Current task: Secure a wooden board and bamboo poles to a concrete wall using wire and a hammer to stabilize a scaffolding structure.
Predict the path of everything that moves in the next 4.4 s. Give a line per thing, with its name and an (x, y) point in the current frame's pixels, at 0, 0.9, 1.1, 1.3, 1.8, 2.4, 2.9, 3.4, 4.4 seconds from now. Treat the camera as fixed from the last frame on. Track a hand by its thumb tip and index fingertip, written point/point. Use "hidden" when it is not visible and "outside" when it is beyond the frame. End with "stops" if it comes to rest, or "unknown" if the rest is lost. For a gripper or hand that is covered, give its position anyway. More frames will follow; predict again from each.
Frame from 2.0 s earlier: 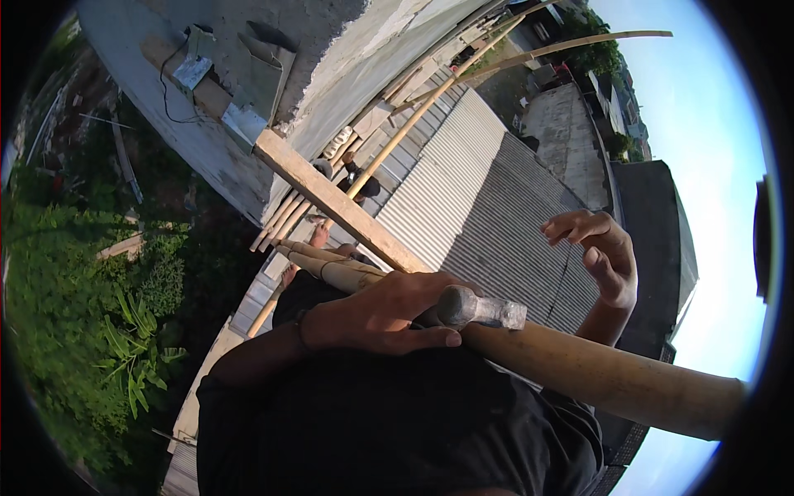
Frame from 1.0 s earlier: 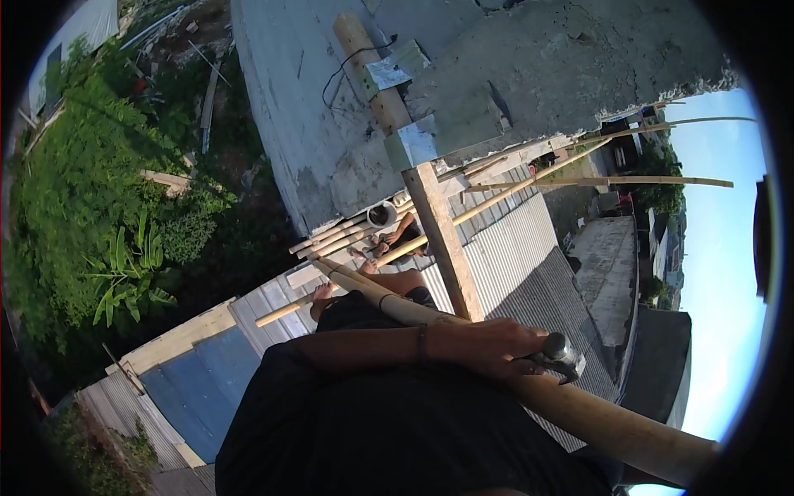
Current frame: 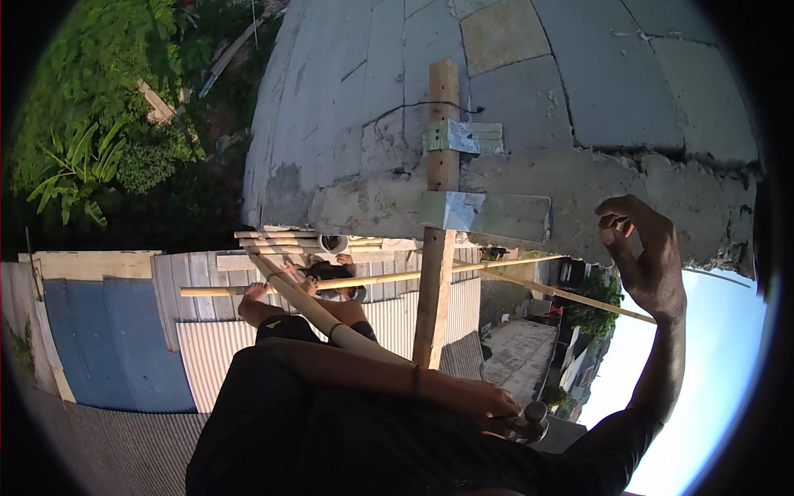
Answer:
claw hammer: (527, 424) (635, 194) (594, 192) (582, 218) (559, 195) (479, 120) (484, 122) (484, 137) (487, 120)
left hand: (508, 432)/(518, 420) (682, 320)/(685, 284) (611, 234)/(612, 233) (593, 247)/(583, 230) (457, 390)/(460, 371) (448, 410)/(452, 390) (456, 161)/(437, 125) (457, 165)/(442, 125) (459, 167)/(442, 125)
right hand: (599, 229)/(602, 215) (627, 292)/(580, 281) (613, 295)/(561, 276) (575, 272)/(548, 262) (556, 234)/(553, 218) (500, 126)/(502, 109) (511, 135)/(495, 108) (519, 142)/(491, 117) (518, 136)/(494, 108)

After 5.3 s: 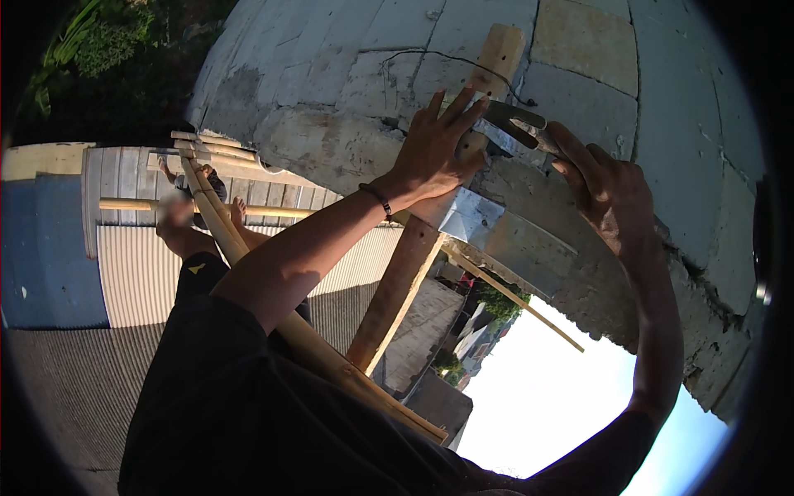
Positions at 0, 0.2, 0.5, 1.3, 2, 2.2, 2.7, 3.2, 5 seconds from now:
claw hammer: (533, 134) (532, 136) (531, 125) (461, 68) (255, 25) (361, 58) (395, 87) (412, 105) (408, 107)
left hand: (479, 155)/(482, 99) (478, 156)/(483, 101) (479, 155)/(483, 99) (481, 185)/(448, 119) (373, 129)/(371, 105) (292, 88)/(304, 85) (400, 102)/(388, 111) (422, 124)/(409, 106) (417, 122)/(404, 123)
right hand: (561, 166)/(553, 124) (564, 170)/(558, 129) (564, 158)/(558, 118) (495, 88)/(503, 79) (244, 8)/(240, 41) (336, 71)/(327, 90) (354, 163)/(382, 139) (442, 288)/(443, 271) (448, 284)/(452, 264)

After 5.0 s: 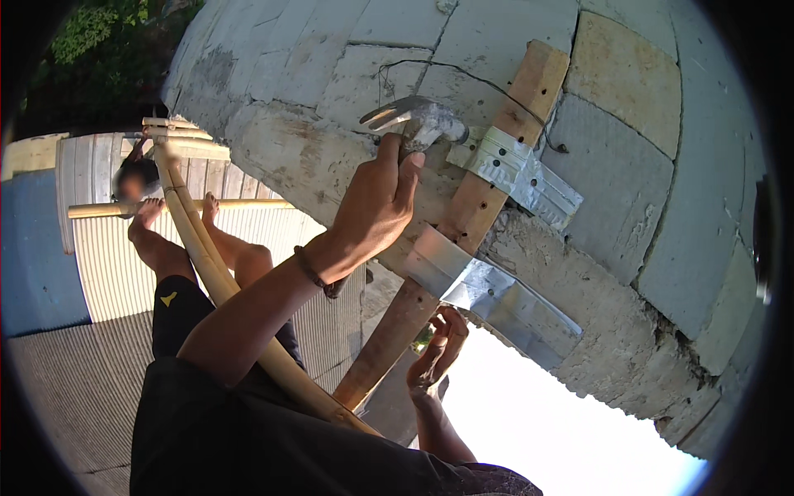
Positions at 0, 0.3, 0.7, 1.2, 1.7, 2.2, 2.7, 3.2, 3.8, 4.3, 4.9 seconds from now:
claw hammer: (412, 136) (410, 138) (424, 129) (435, 132) (334, 114) (236, 129) (147, 180) (99, 220) (103, 220) (462, 335) (340, 383)
left hand: (423, 160)/(404, 156) (427, 153)/(409, 154) (429, 157)/(409, 154) (441, 172)/(421, 158) (346, 126)/(327, 141) (238, 132)/(237, 157) (151, 181)/(150, 184) (99, 216)/(101, 229) (113, 218)/(110, 232) (416, 387)/(437, 349) (527, 77)/(534, 23)
right hand: (443, 341)/(447, 310) (445, 340)/(449, 309) (453, 340)/(452, 308) (454, 341)/(451, 310) (407, 342)/(388, 306) (380, 327)/(372, 326) (382, 328)/(373, 325) (382, 329)/(375, 322) (389, 363)/(404, 346) (425, 404)/(407, 388) (365, 420)/(357, 397)

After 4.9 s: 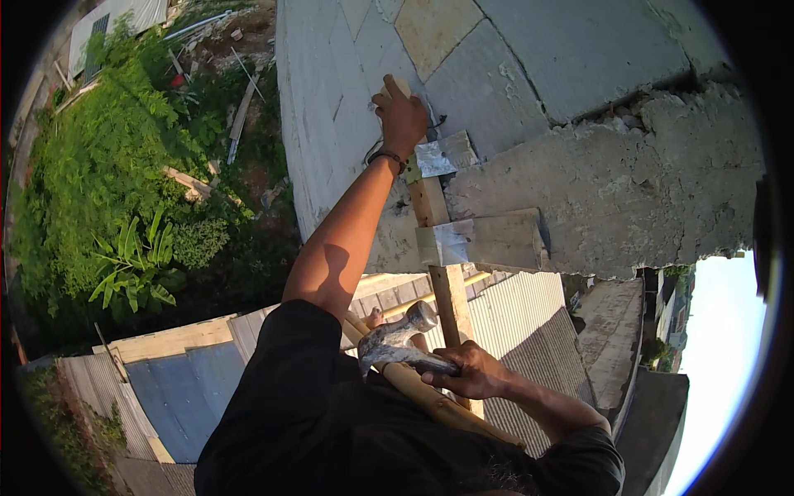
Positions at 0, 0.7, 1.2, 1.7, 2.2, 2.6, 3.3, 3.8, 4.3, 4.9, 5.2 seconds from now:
claw hammer: (403, 353) (448, 330) (482, 300) (403, 341) (391, 356) (387, 338) (385, 339) (393, 331) (394, 329) stops
left hand: (418, 99)/(384, 74) (425, 92)/(389, 73) (390, 301)/(390, 299) (343, 321)/(344, 320) (335, 328)/(331, 327) (329, 275)/(330, 273) (327, 334)/(325, 334) (340, 330)/(333, 327) (340, 339)/(334, 341) (341, 225)/(342, 220) (390, 137)/(390, 135)
right hand: (425, 380)/(435, 373) (436, 364)/(448, 366) (464, 326)/(491, 337) (408, 377)/(427, 378) (404, 384)/(426, 382) (399, 373)/(416, 373) (397, 373)/(417, 376) (407, 366)/(423, 373) (408, 362)/(423, 372) (403, 362)/(415, 368) (408, 356)/(415, 370)

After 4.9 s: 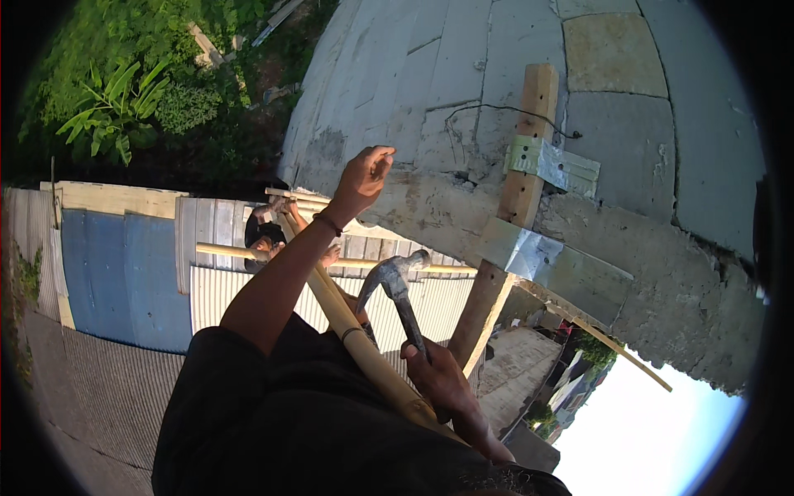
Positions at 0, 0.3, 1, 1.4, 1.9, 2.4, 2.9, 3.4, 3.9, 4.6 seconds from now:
claw hammer: (403, 304) (410, 305) (411, 310) (413, 326) (417, 342) (413, 330) (408, 318) (404, 306) (397, 315) (413, 348)
left hand: (390, 161)/(390, 155) (502, 110)/(496, 106) (521, 117)/(509, 122) (534, 123)/(513, 126) (534, 126)/(492, 126) (533, 121)/(490, 123) (532, 128)/(486, 127) (486, 132)/(463, 130) (283, 248)/(279, 249) (289, 251)/(283, 235)
right hand: (405, 349)/(406, 357) (412, 344)/(406, 359) (415, 342)/(411, 362) (410, 343)/(407, 363) (407, 341)/(405, 359) (408, 338)/(401, 346) (412, 337)/(401, 347) (414, 336)/(407, 354) (415, 339)/(406, 356) (429, 372)/(431, 391)

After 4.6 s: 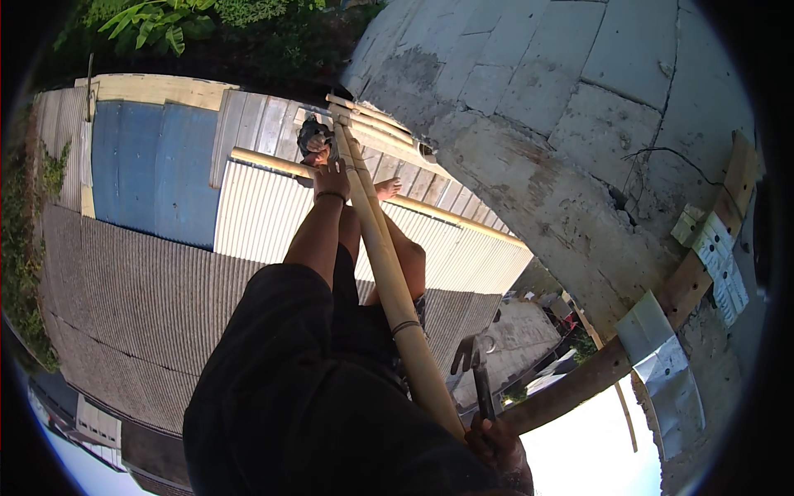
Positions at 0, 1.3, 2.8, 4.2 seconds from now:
claw hammer: (481, 382) (476, 367) (640, 423) (669, 424)
thin piece of tie wire: hidden (219, 118) (645, 349) (395, 123)
left hand: (344, 181)/(341, 160) (190, 103)/(203, 85) (516, 369)/(529, 361) (338, 207)/(347, 202)
right hand: (490, 419)/(482, 435) (464, 397)/(464, 420) (582, 462)/(560, 449) (622, 451)/(622, 416)

